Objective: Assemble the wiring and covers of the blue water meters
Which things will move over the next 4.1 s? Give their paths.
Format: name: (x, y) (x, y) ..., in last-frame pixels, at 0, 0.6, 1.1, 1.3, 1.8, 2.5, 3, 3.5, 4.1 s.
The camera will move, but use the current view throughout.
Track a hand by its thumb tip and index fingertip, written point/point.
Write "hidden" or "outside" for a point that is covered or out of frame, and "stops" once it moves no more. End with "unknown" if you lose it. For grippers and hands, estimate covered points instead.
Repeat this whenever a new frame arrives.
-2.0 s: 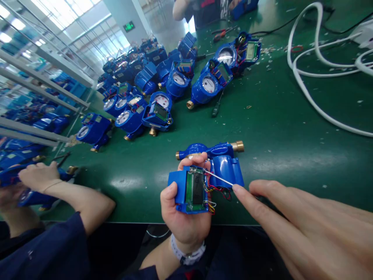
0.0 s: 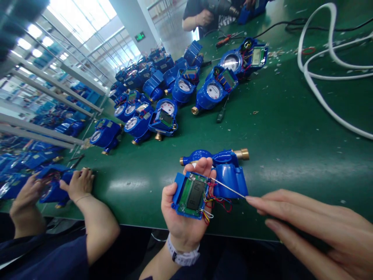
blue water meter: (218, 169) (218, 169) (218, 169) (218, 169) (218, 169) (221, 176) (233, 165) (235, 165) (226, 166)
blue LCD module with wires: (191, 195) (191, 195) (192, 197) (190, 223) (188, 209) (266, 194) (298, 170) (265, 172) (242, 154)
dark-handled screwdriver: hidden (237, 198) (265, 177) (283, 159) (278, 162) hidden hidden hidden hidden
left hand: (179, 178)/(191, 166) (178, 178)/(194, 169) (178, 179)/(195, 165) (198, 217)/(216, 184) (183, 194)/(191, 174) (222, 209)/(221, 168) (240, 196)/(223, 145) (236, 184)/(219, 144) (213, 164)/(205, 144)

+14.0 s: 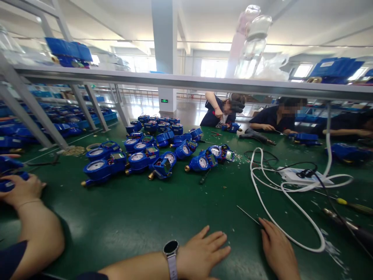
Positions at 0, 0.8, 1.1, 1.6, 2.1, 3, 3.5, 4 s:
left hand: outside/(234, 246) (214, 210)/(217, 204) (215, 211)/(220, 209) (205, 244)/(214, 242) (222, 239)/(219, 243) (225, 246)/(222, 250) (226, 250)/(220, 250) (227, 254)/(219, 257)
right hand: (261, 229)/(257, 219) outside/(227, 258) (226, 274)/(233, 243) outside (220, 246)/(221, 239) (223, 247)/(222, 246) (222, 249)/(222, 254) (217, 253)/(220, 262)

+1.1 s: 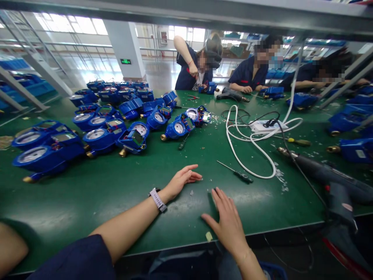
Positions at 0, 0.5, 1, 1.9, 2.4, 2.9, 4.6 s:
blue water meter with exposed display: (180, 128) (180, 128) (180, 128) (180, 128) (180, 128) (180, 128) (175, 150)
left hand: (193, 170)/(198, 167) (187, 197)/(195, 194) (201, 190)/(199, 193) (203, 194)/(201, 197) (204, 197)/(199, 198) (204, 200)/(199, 203) (168, 148)/(162, 139)
right hand: (206, 212)/(211, 190) (211, 227)/(207, 221) (200, 195)/(201, 190) (202, 196)/(201, 195) (201, 197)/(201, 200) (197, 201)/(200, 206) (219, 193)/(209, 201)

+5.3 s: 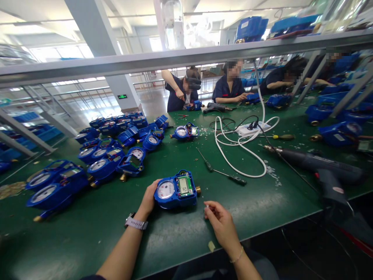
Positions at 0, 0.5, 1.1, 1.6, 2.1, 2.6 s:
blue water meter with exposed display: (176, 191) (180, 192) (197, 201) (196, 202) (192, 194) (201, 208)
left hand: (156, 180)/(165, 180) (160, 186)/(170, 182) (190, 222)/(185, 188) (187, 214)/(184, 188) (179, 203)/(182, 186) (194, 233)/(190, 193)
right hand: (205, 206)/(204, 204) (206, 206)/(208, 196) (204, 206)/(215, 191) (203, 206)/(215, 190) (197, 195)/(210, 182) (211, 214)/(222, 195)

